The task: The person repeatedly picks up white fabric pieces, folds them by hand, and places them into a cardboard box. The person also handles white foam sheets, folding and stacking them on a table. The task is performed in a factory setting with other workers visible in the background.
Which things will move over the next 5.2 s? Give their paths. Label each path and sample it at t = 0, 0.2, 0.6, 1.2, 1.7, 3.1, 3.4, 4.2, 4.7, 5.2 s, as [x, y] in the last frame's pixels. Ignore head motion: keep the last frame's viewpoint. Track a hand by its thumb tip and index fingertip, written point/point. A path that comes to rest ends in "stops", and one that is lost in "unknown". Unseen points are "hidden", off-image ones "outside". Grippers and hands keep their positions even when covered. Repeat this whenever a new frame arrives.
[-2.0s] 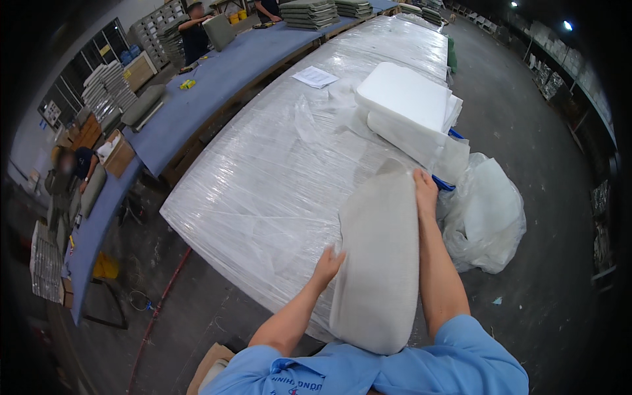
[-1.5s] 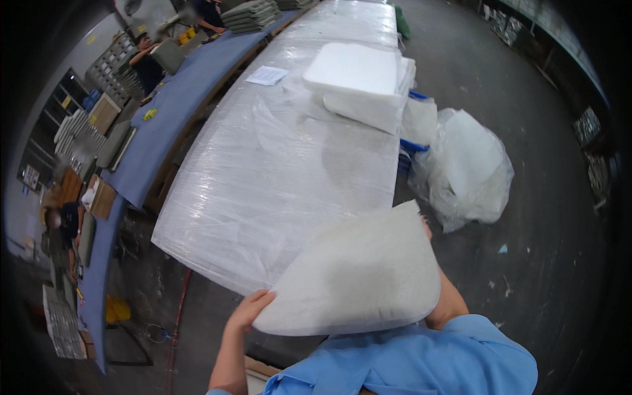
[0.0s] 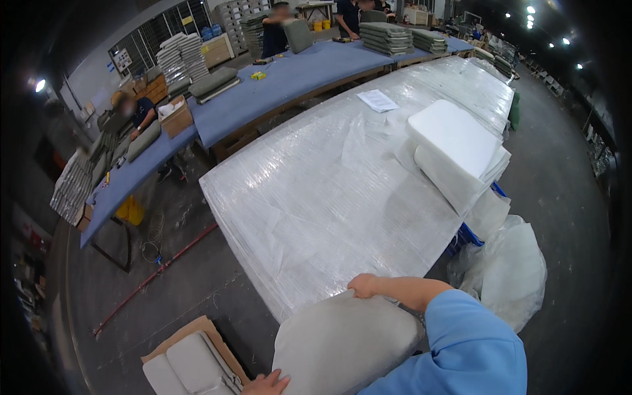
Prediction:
light grey fabric-covered cushion: [344, 346] [345, 344] [359, 343] [348, 347] [356, 361] [354, 353] [352, 354] [348, 350] stops
left hand: [288, 380]/[275, 369] [308, 337]/[297, 320] [325, 310]/[322, 301] [327, 304]/[322, 308] [324, 307]/[323, 309] [297, 320]/[293, 322] [293, 330]/[287, 335] [283, 316]/[286, 324] stops
right hand: [352, 295]/[350, 291] [350, 294]/[348, 291] [353, 293]/[349, 292] [336, 287]/[339, 287] [339, 285]/[341, 287] [334, 284]/[338, 282] [333, 298]/[338, 294] [328, 286]/[336, 288] stops

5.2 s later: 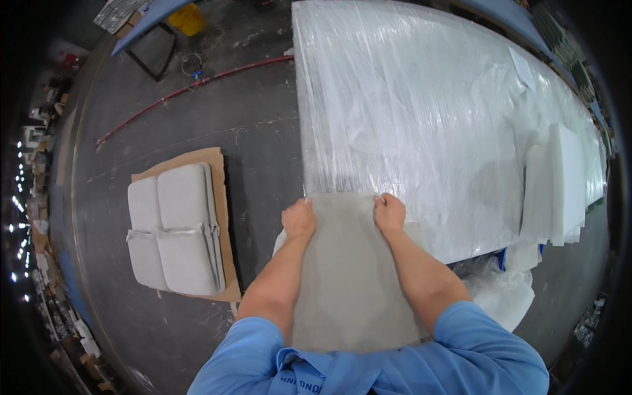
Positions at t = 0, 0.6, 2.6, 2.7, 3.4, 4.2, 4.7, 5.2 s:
light grey fabric-covered cushion: [351, 275] [355, 280] [332, 235] [339, 238] [386, 270] [374, 270] [364, 271] [370, 266]
left hand: [310, 199]/[304, 208] [310, 207]/[299, 200] [232, 208]/[268, 130] [246, 203]/[282, 123] [343, 215]/[358, 154] [299, 232]/[297, 209] [368, 282]/[361, 235] [364, 277]/[363, 230]
right hand: [376, 199]/[382, 205] [375, 204]/[377, 198] [373, 219]/[366, 173] [378, 215]/[374, 166] [353, 323]/[397, 247] [408, 261]/[419, 214] [393, 287]/[389, 238] [390, 277]/[399, 235]

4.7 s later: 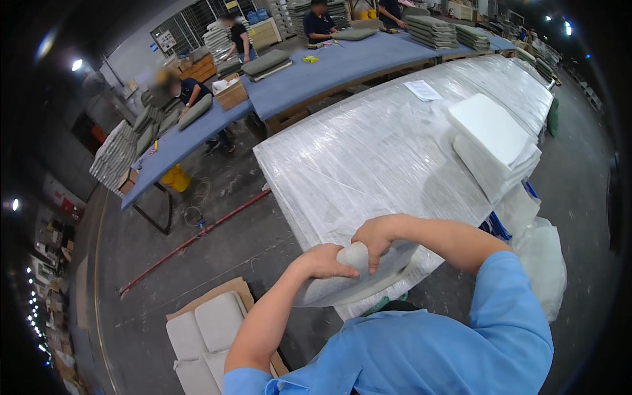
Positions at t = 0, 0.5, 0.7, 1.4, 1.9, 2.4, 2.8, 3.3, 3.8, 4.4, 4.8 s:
light grey fabric-covered cushion: [355, 276] [357, 270] [358, 272] [354, 284] [351, 283] [369, 279] [382, 279] [375, 273] [373, 274] [371, 281] [372, 282]
left hand: [356, 276]/[345, 260] [355, 277]/[341, 253] [336, 291]/[327, 265] [358, 292]/[351, 272] [347, 293]/[343, 266] [360, 270]/[358, 255] [384, 238]/[392, 228] [384, 214]/[398, 212] [367, 236]/[384, 236] [349, 264]/[366, 259] unknown
right hand: [375, 273]/[362, 253] [373, 271]/[363, 246] [395, 269]/[380, 248] [373, 291]/[359, 273] [373, 285]/[358, 246] [386, 237]/[404, 210] [404, 246]/[420, 229] [416, 222]/[425, 209] [404, 244]/[415, 230] [386, 270]/[400, 253] [385, 281]/[396, 261]

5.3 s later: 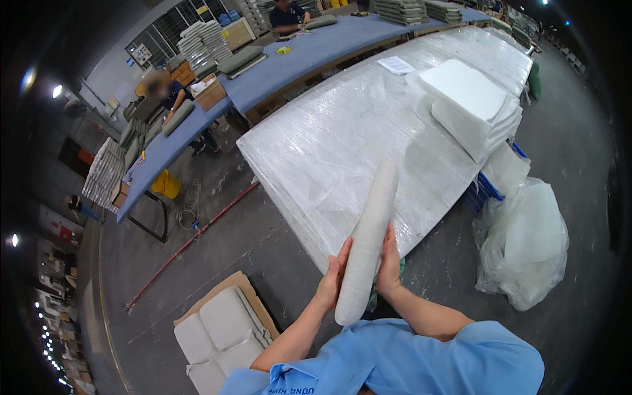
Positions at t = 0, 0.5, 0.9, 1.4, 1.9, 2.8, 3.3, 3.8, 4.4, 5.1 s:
light grey fabric-covered cushion: [367, 245] [351, 232] [350, 236] [346, 234] [338, 229] [334, 237] [335, 237] [338, 238] [346, 231] [326, 250]
left hand: [332, 252]/[353, 238] [338, 236]/[337, 219] [321, 209]/[328, 198] [305, 159]/[315, 157] [293, 150]/[304, 148] [303, 204]/[309, 193] [312, 245]/[313, 226] [333, 270]/[324, 247] [323, 231]/[327, 217] [292, 247]/[312, 243]
right hand: [391, 236]/[387, 220] [367, 191]/[354, 184] [356, 172]/[342, 171] [333, 144]/[330, 142] [323, 141]/[312, 148] [340, 197]/[337, 187] [350, 233]/[347, 216] [364, 261]/[360, 240] [350, 203]/[348, 189] [350, 224]/[351, 216]

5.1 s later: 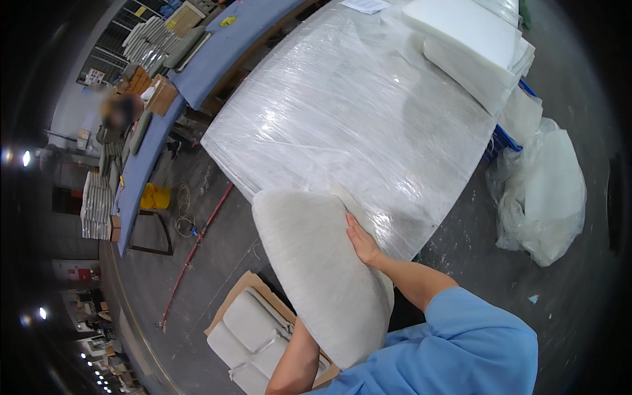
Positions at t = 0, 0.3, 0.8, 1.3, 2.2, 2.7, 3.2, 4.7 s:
light grey fabric-covered cushion: [324, 269] [323, 271] [320, 277] [316, 258] [311, 257] [358, 227] [318, 233] [285, 234]
left hand: [282, 283]/[305, 265] [302, 328]/[320, 308] [324, 330]/[342, 318] [300, 288]/[316, 267] [312, 319]/[315, 287] [371, 278]/[375, 265] [248, 158]/[262, 141] [245, 247]/[242, 209]
right hand: [346, 227]/[346, 212] [338, 262]/[335, 236] [363, 274]/[362, 251] [332, 278]/[320, 240] [355, 320]/[343, 276] [379, 274]/[373, 260] [283, 152]/[276, 139] [277, 199]/[270, 178]

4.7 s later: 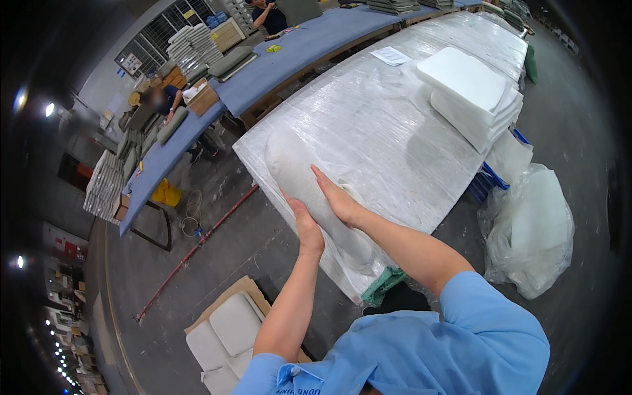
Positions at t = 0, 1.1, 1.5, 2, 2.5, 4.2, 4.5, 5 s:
light grey fabric-covered cushion: [316, 202] [326, 127] [327, 118] [322, 140] [335, 223] [333, 221] [332, 215] [331, 214]
left hand: [290, 199]/[286, 181] [316, 121]/[315, 120] [317, 116]/[315, 112] [328, 165]/[323, 155] [306, 206]/[329, 199] [307, 170]/[295, 161] [290, 141]/[290, 136] [287, 140]/[309, 148]
right hand: [319, 172]/[310, 165] [334, 120]/[340, 116] [332, 101]/[334, 105] [340, 141]/[341, 133] [338, 189]/[326, 194] [313, 152]/[330, 132] [316, 131]/[318, 128] [296, 123]/[307, 135]

